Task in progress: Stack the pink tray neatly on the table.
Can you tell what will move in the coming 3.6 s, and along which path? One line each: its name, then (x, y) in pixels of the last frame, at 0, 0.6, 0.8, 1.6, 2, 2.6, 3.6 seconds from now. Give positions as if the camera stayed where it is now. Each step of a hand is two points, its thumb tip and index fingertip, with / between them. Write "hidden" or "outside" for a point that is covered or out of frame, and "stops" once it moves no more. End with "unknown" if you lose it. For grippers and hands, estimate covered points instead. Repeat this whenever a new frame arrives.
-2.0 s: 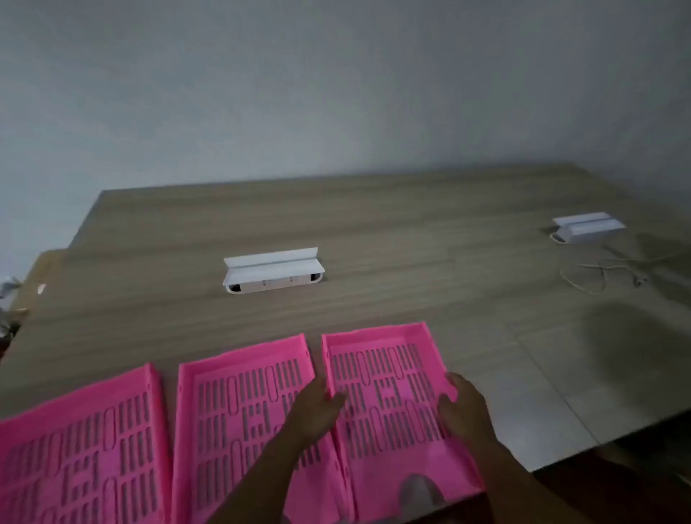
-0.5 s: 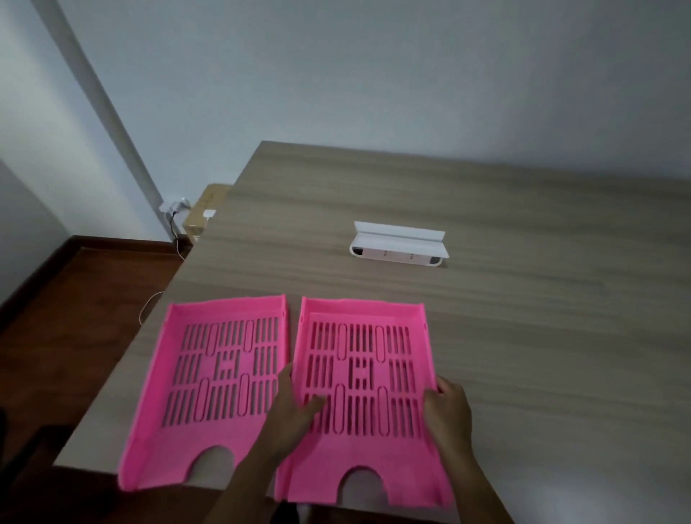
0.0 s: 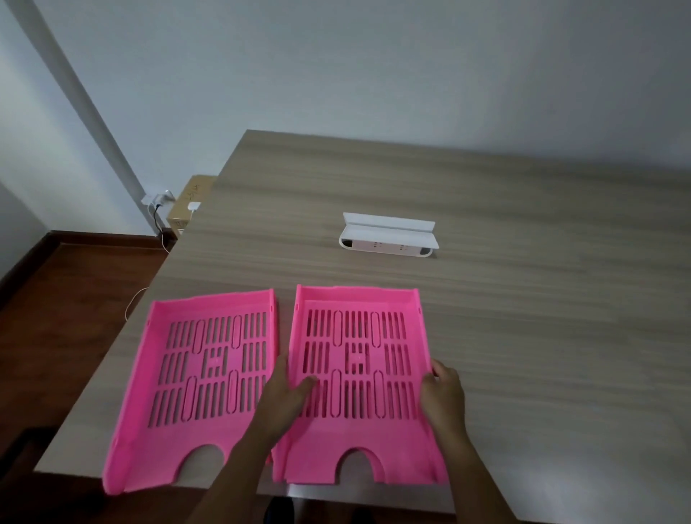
pink slotted plastic tray: (207, 375) (207, 375) (207, 375) (192, 379) (165, 364) (313, 345) (356, 362)
left hand: (318, 369)/(292, 339) (315, 371)/(293, 344) (287, 369)/(270, 344) (132, 401)/(122, 391) (111, 402)/(107, 397) (259, 354)/(245, 347) (300, 363)/(290, 350)
right hand: (428, 374)/(409, 370) (420, 377)/(413, 365) (402, 363)/(412, 341) (238, 381)/(269, 356) (220, 356)/(244, 325) (380, 336)/(390, 320) (422, 359)/(424, 346)

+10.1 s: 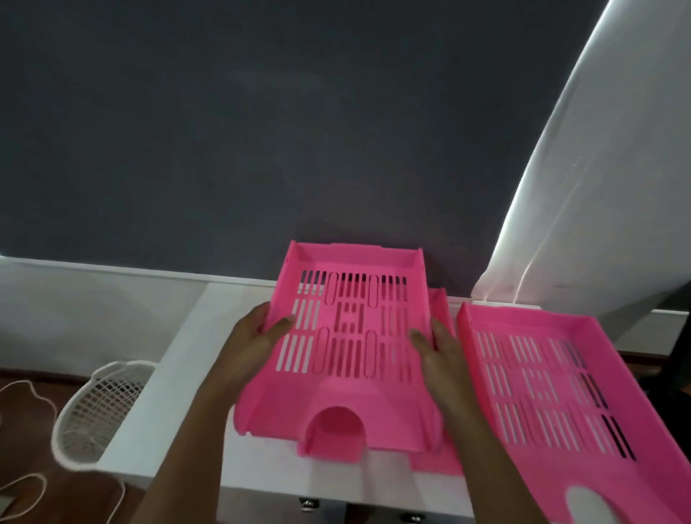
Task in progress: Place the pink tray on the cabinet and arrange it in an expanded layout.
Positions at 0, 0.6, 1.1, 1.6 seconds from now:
pink slotted plastic tray: (345, 337) (242, 367) (252, 359) (252, 359)
left hand: (293, 319)/(299, 311) (160, 342)/(170, 341) (246, 321)/(225, 303) (347, 351)/(325, 313)
right hand: (407, 329)/(414, 312) (272, 347)/(304, 327) (340, 326)/(359, 301) (449, 367)/(483, 355)

